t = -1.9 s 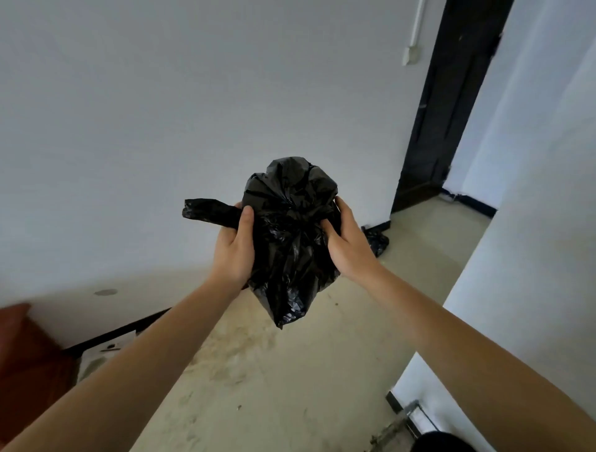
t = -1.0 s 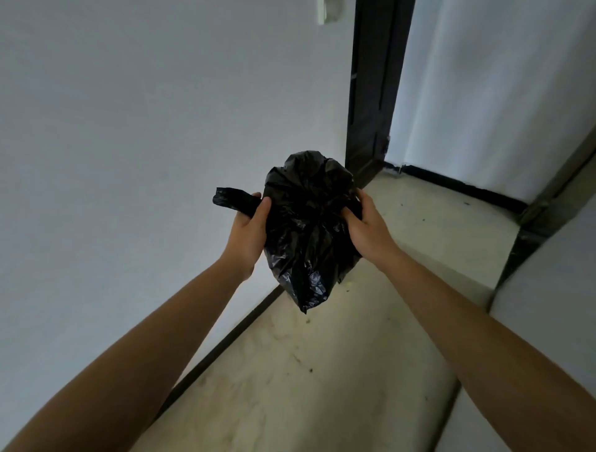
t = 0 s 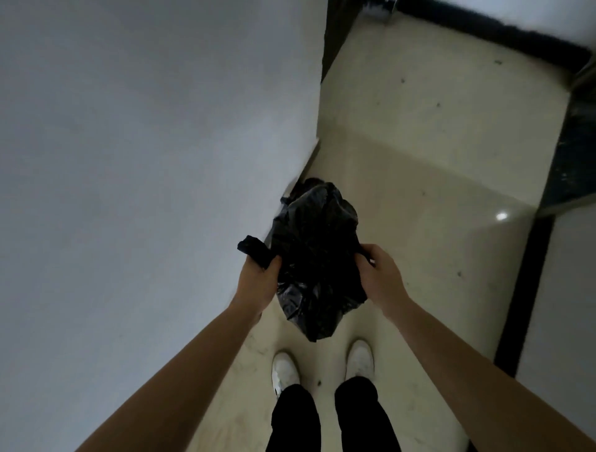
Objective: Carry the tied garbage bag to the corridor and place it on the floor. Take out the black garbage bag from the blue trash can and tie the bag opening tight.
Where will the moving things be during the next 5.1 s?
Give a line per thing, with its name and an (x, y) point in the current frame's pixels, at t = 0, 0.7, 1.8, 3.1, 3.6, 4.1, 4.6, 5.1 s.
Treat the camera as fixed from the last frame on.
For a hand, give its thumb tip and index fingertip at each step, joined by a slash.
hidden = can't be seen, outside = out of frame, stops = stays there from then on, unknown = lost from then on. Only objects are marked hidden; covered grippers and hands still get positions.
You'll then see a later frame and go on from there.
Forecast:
black garbage bag: (317, 259) (288, 257) hidden hidden hidden hidden hidden hidden
right hand: (356, 253)/(350, 249) (312, 264)/(311, 255) unknown

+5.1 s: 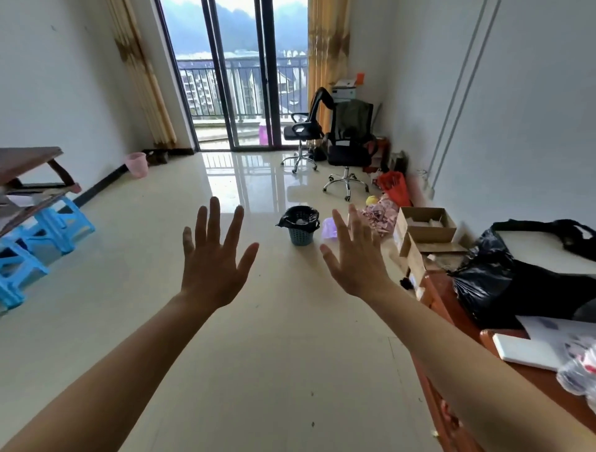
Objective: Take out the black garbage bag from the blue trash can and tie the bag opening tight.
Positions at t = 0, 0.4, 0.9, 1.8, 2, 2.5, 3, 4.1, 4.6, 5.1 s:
black garbage bag: (300, 219) (300, 219) (300, 219) (300, 219) (300, 219) (301, 222) (304, 213) (303, 211) (304, 201) (300, 184)
left hand: (254, 245)/(237, 207) (249, 170)/(241, 151) (284, 145)/(276, 136) (280, 153)/(275, 152) (282, 170)/(277, 171) (281, 222)/(278, 231) (290, 211)/(290, 211) (291, 205)/(294, 204) (297, 189)/(295, 188) (287, 176)/(288, 177)
right hand: (323, 245)/(337, 210) (294, 180)/(303, 159) (312, 149)/(320, 140) (300, 159)/(307, 156) (303, 174)/(311, 172) (310, 218)/(317, 225) (313, 216)/(316, 218) (314, 220)/(316, 222) (320, 205)/(321, 208) (314, 178)/(316, 180)

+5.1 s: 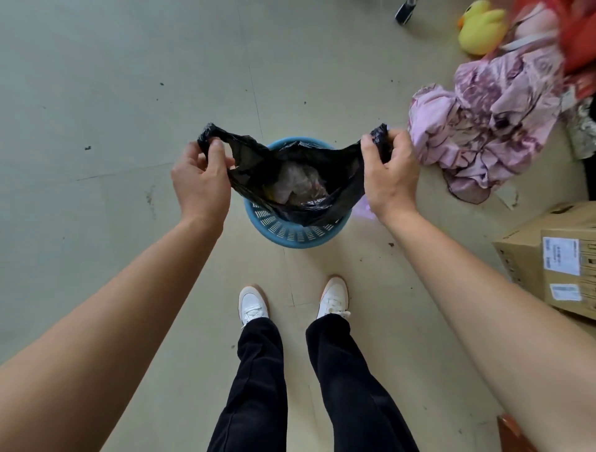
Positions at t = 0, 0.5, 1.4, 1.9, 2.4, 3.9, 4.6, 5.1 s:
black garbage bag: (296, 184) (144, 221) (80, 288) (150, 262) (160, 252) (153, 264) (150, 271) (153, 262)
left hand: (215, 141)/(222, 151) outside (35, 260)/(17, 237) (134, 235)/(78, 214) (120, 202)/(118, 221) (135, 245)/(130, 240) (126, 236)/(147, 237) (110, 222)/(124, 221)
right hand: (367, 136)/(373, 140) (211, 77)/(239, 60) (112, 222)/(120, 204) (166, 225)/(194, 196) (164, 212)/(207, 189) (153, 225)/(156, 225) (129, 213)/(131, 211) (152, 225)/(158, 229)

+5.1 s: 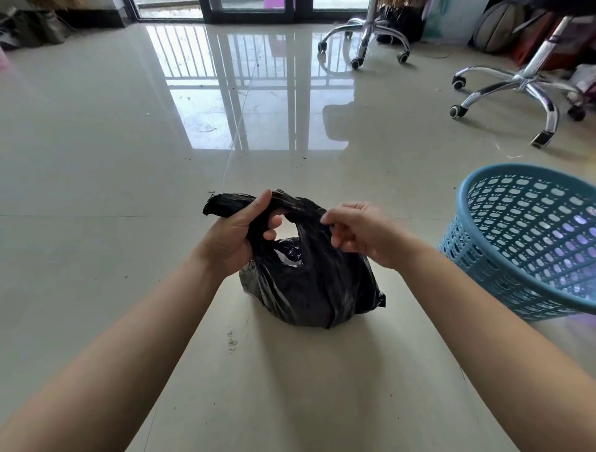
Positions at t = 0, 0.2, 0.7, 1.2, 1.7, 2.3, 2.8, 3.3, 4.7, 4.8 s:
black garbage bag: (312, 275) (309, 276) (310, 276) (308, 281) (310, 280) (322, 293) (325, 282) (323, 281) (315, 297) (312, 300)
left hand: (271, 191)/(287, 199) (274, 198)/(283, 201) (285, 214)/(295, 217) (279, 214)/(274, 208) (290, 191)/(285, 206) (232, 239)/(243, 264) (251, 200)/(269, 228) (297, 255)/(292, 244) (294, 284)/(297, 282) (297, 282)/(302, 287)
right hand: (320, 220)/(332, 224) (306, 254)/(316, 257) (310, 241)/(299, 221) (322, 234)/(305, 259) (343, 182)/(330, 196) (413, 245)/(412, 248) (359, 201)/(362, 215) (348, 240)/(350, 256) (334, 261)/(337, 268) (332, 259)/(331, 270)

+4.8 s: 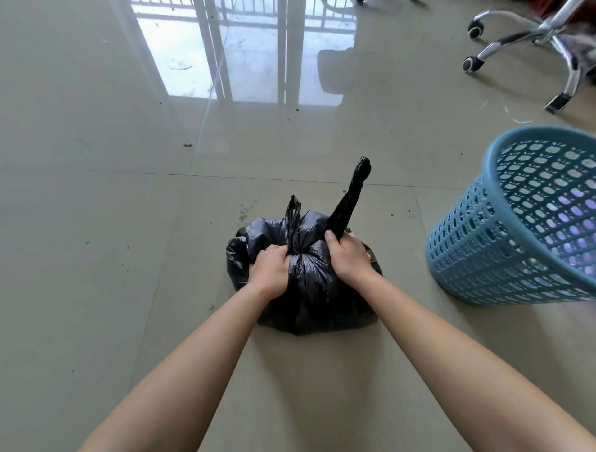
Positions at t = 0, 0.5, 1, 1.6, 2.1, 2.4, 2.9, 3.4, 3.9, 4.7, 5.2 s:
black garbage bag: (304, 274) (307, 267) (306, 262) (305, 267) (304, 280) (307, 287) (317, 273) (304, 244) (297, 253) (295, 295) (300, 291)
left hand: (287, 254)/(292, 260) (260, 177)/(276, 182) (279, 206)/(291, 219) (290, 213)/(291, 213) (284, 191)/(282, 216) (294, 207)/(308, 224) (281, 196)/(302, 201) (278, 184)/(276, 206) (292, 228)/(261, 209) (263, 212)/(259, 216) (278, 219)/(288, 200)
right hand: (328, 230)/(326, 242) (322, 218)/(322, 224) (331, 193)/(320, 208) (318, 215)/(318, 219) (307, 225)/(303, 232) (302, 229)/(303, 221) (352, 150)/(338, 165) (360, 179)/(355, 196) (337, 212)/(334, 219) (290, 258)/(299, 249) (299, 255)/(317, 245)

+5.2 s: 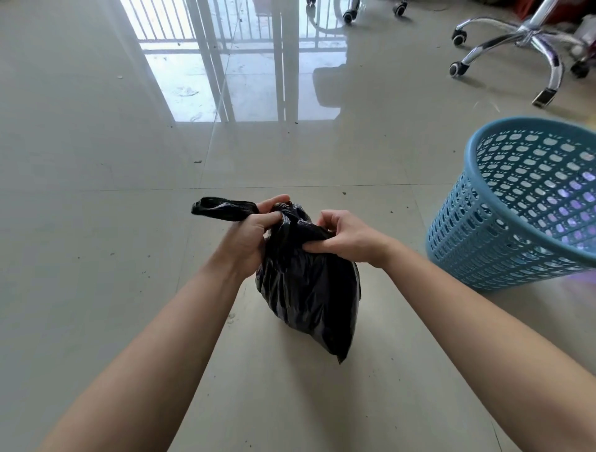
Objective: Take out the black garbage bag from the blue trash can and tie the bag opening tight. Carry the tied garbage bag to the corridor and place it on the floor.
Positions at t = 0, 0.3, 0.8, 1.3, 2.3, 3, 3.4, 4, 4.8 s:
black garbage bag: (307, 280) (306, 284) (309, 289) (300, 279) (290, 335) hidden hidden hidden hidden
left hand: (283, 217)/(291, 199) (290, 217)/(288, 201) (293, 228)/(283, 223) (273, 233)/(262, 226) (254, 332)/(247, 306) unknown
right hand: (304, 248)/(320, 237) (301, 256)/(310, 254) (308, 218)/(301, 216) (328, 232)/(332, 230) (318, 318)/(329, 286) unknown

